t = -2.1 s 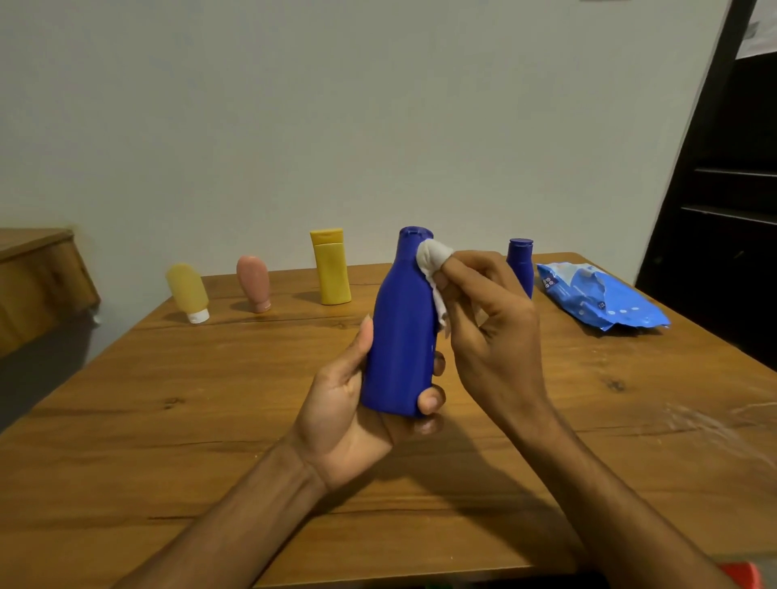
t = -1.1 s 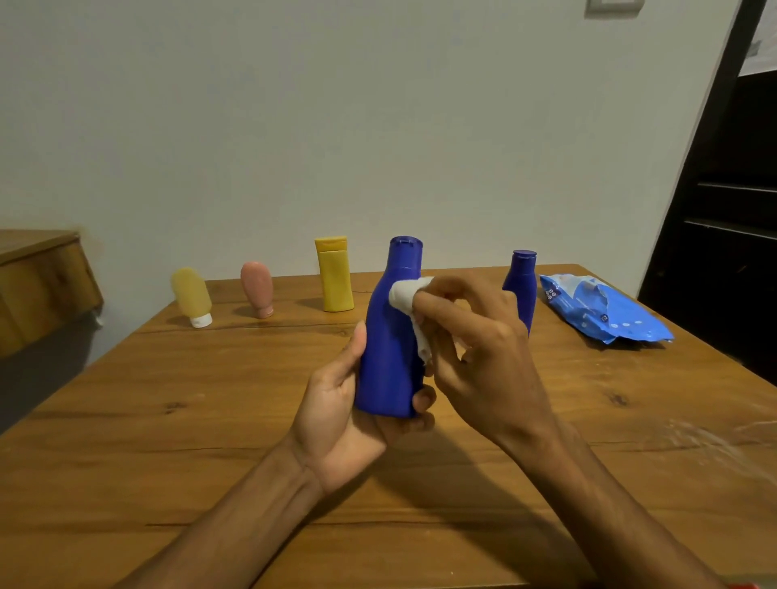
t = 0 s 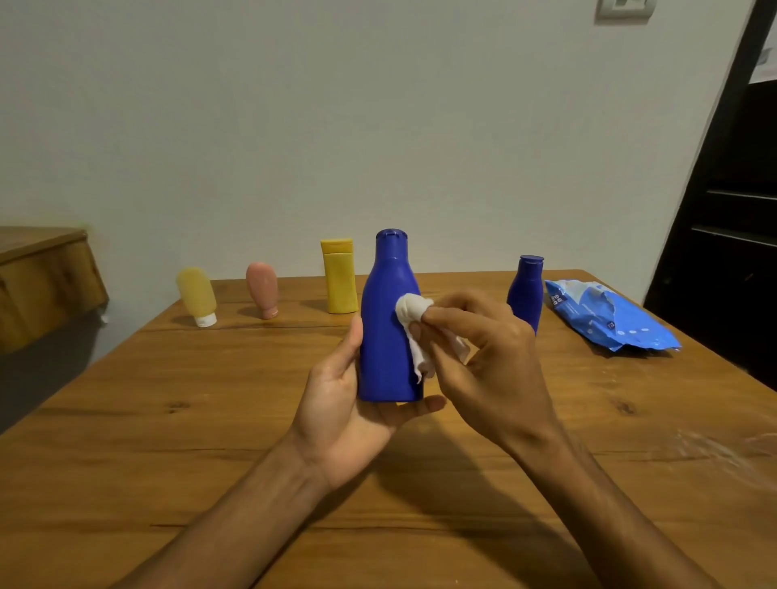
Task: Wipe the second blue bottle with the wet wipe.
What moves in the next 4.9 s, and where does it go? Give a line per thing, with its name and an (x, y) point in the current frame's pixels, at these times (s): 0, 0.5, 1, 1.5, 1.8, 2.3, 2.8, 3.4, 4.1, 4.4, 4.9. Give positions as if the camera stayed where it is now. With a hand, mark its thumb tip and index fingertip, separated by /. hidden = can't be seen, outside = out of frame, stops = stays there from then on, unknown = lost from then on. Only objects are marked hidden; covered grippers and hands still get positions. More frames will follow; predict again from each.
large blue bottle: (390, 321) (412, 333) (384, 322) (420, 344) (378, 316) (388, 323) (411, 345) (373, 313) (378, 315) (378, 314) (391, 319)
white wet wipe: (415, 321) (432, 302) (388, 351) (440, 292) (387, 339) (403, 333) (422, 317) (375, 371) (390, 342) (389, 344) (393, 337)
left hand: (366, 318)/(421, 313) (393, 323)/(445, 332) (364, 317)/(417, 321) (400, 332)/(449, 338) (355, 312)/(406, 313) (368, 319)/(413, 317) (391, 334)/(432, 329) (353, 310)/(393, 315) (355, 312)/(402, 313) (353, 311)/(401, 312) (366, 318)/(418, 317)
right hand: (421, 330)/(415, 310) (432, 314)/(431, 283) (393, 372)/(384, 349) (444, 304)/(443, 277) (389, 372)/(382, 340) (403, 342)/(399, 315) (425, 325)/(423, 293) (386, 386)/(367, 366) (395, 357)/(386, 330) (391, 355)/(383, 327) (401, 347)/(391, 317)

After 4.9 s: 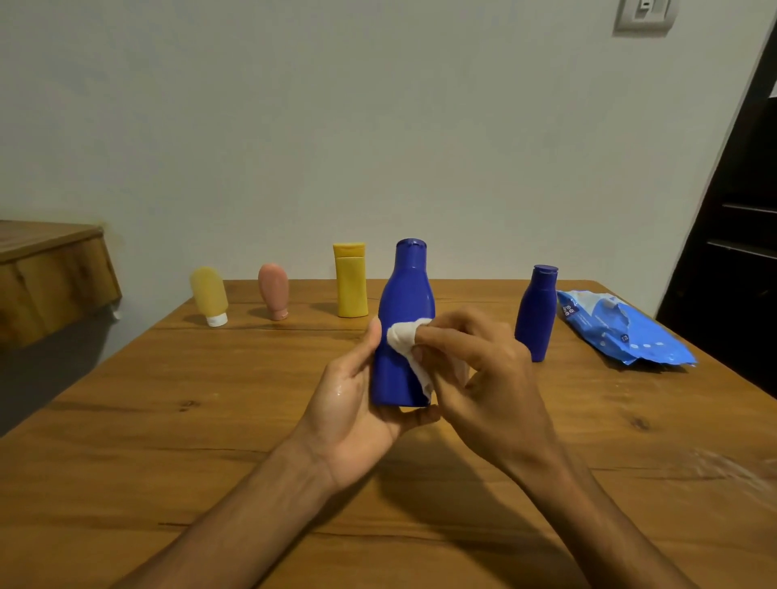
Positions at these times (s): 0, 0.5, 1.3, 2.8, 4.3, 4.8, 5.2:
large blue bottle: (406, 325) (419, 342) (411, 332) (378, 322) (418, 329) (414, 325) (407, 331)
white wet wipe: (409, 344) (435, 323) (427, 337) (395, 388) (428, 333) (435, 329) (432, 336)
left hand: (381, 323)/(432, 324) (399, 333)/(443, 340) (388, 329)/(433, 328) (359, 313)/(403, 318) (413, 335)/(428, 320) (374, 308)/(417, 310) (362, 304)/(418, 305)
right hand: (417, 354)/(407, 324) (440, 331)/(436, 301) (425, 343)/(427, 314) (400, 393)/(381, 374) (425, 343)/(425, 315) (434, 341)/(434, 304) (428, 347)/(429, 318)

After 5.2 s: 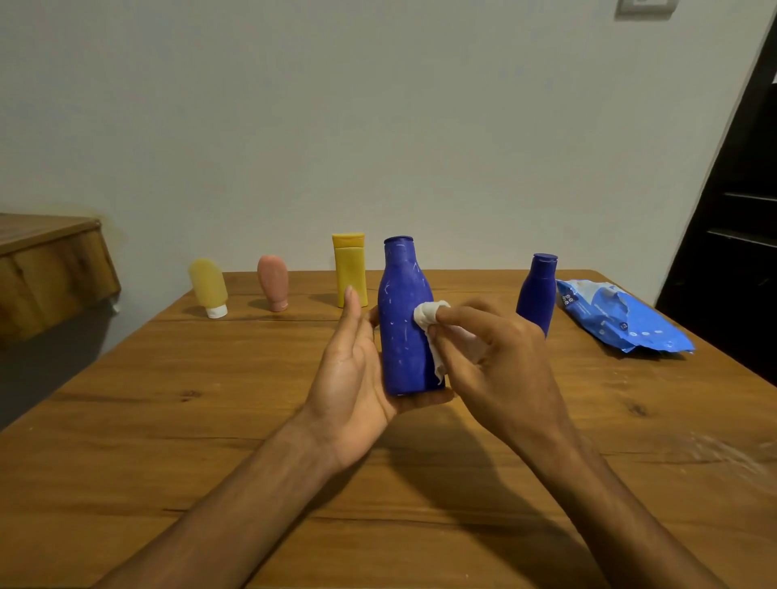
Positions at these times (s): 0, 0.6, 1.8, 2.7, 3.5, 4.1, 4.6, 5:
large blue bottle: (407, 319) (417, 326) (436, 350) (404, 327) (393, 324) (414, 331) (419, 334) (429, 339)
white wet wipe: (431, 324) (401, 365) (419, 330) (419, 342) (418, 352) (441, 317) (453, 309) (467, 299)
left hand: (361, 293)/(417, 294) (374, 302)/(431, 304) (394, 329)/(450, 326) (379, 317)/(426, 317) (368, 314)/(418, 318) (390, 315)/(442, 320) (397, 318)/(450, 328) (415, 320)/(457, 333)
right hand: (428, 335)/(428, 306) (398, 378)/(390, 364) (420, 363)/(420, 345) (413, 347)/(410, 327) (412, 350)/(413, 331) (439, 316)/(439, 294) (452, 307)/(450, 283) (466, 295)/(463, 269)

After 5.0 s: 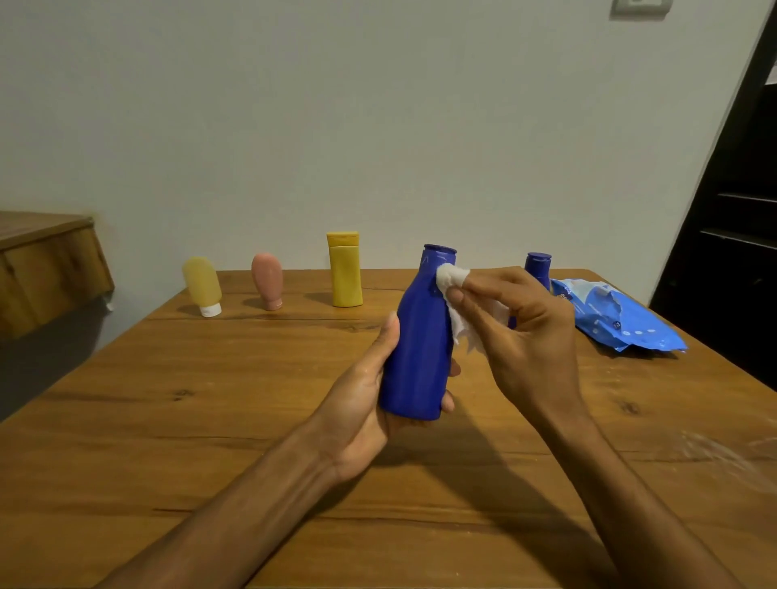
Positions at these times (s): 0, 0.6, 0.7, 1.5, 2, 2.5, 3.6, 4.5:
large blue bottle: (421, 338) (431, 350) (429, 351) (440, 358) (436, 355) (423, 341) (412, 335) (408, 329)
white wet wipe: (459, 298) (444, 289) (433, 297) (455, 289) (452, 286) (456, 286) (449, 312) (418, 336)
left hand: (406, 319)/(449, 331) (416, 333)/(443, 337) (413, 333)/(441, 338) (427, 340)/(453, 330) (422, 334)/(453, 337) (406, 318)/(449, 336) (395, 317)/(446, 333) (386, 318)/(426, 323)
right hand: (458, 293)/(455, 267) (454, 303)/(441, 280) (443, 312)/(433, 290) (461, 305)/(456, 288) (457, 291)/(451, 274) (458, 289)/(455, 261) (447, 302)/(447, 285) (413, 336)/(412, 314)

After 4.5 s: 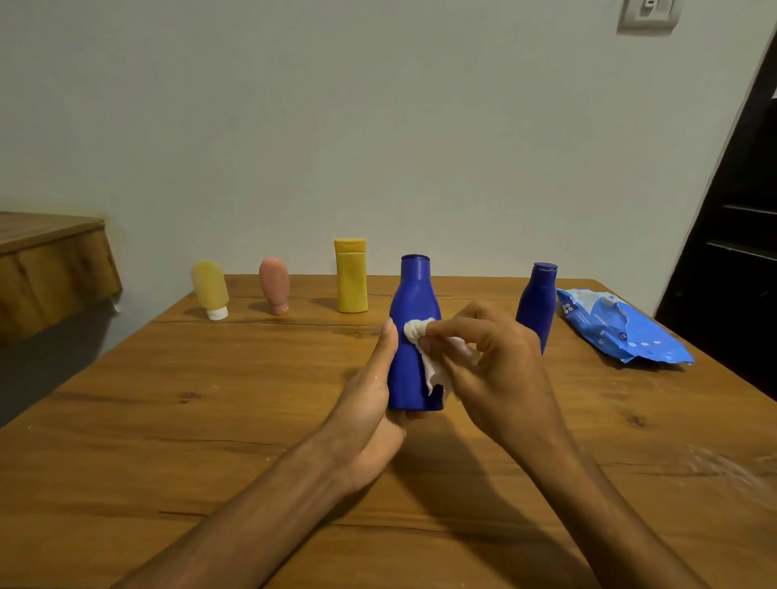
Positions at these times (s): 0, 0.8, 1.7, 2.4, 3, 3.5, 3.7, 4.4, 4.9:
large blue bottle: (415, 336) (434, 350) (378, 322) (381, 333) (383, 333) (377, 332) (378, 334) stops
white wet wipe: (426, 344) (437, 321) (427, 340) (395, 361) (403, 356) (408, 347) (396, 357) (421, 334) (422, 332)
left hand: (394, 326)/(433, 331) (415, 334)/(449, 343) (365, 298)/(389, 306) (392, 321)/(400, 328) (394, 321)/(400, 327) (390, 317)/(394, 322) (391, 318)/(396, 323) (383, 315)/(390, 318) (385, 321)/(390, 319)
right hand: (421, 344)/(420, 322) (439, 323)/(431, 298) (425, 333)/(424, 313) (393, 360)/(402, 343) (401, 353)/(410, 341) (413, 349)/(417, 337) (402, 362)/(408, 344) (427, 339)/(430, 312) (430, 338)/(433, 318)

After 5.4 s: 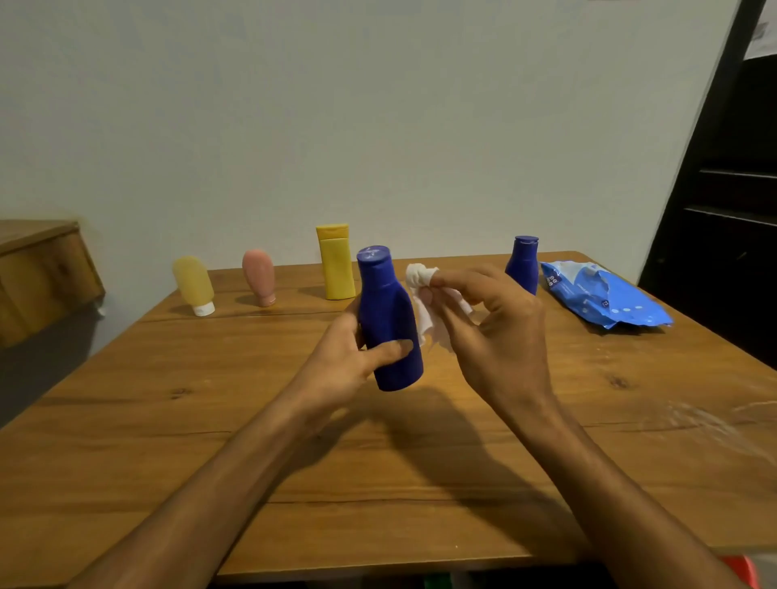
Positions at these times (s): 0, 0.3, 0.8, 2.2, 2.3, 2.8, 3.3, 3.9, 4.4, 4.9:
white wet wipe: (424, 290) (432, 283) (413, 310) (409, 301) (408, 303) (439, 281) (414, 296) (433, 285) (410, 297) (443, 294)
left hand: (413, 342)/(401, 307) (408, 351)/(404, 305) (378, 362)/(392, 308) (384, 357)/(396, 308) (382, 356)/(392, 307) (382, 357)/(394, 303) (384, 366)/(393, 308) (395, 361)/(394, 307) stops
right hand: (430, 291)/(429, 267) (435, 278)/(439, 252) (413, 303)/(412, 286) (412, 302)/(407, 276) (414, 303)/(404, 283) (448, 274)/(437, 256) (418, 303)/(413, 279) (431, 281)/(432, 255) (413, 300)/(411, 275) (438, 286)/(438, 270)

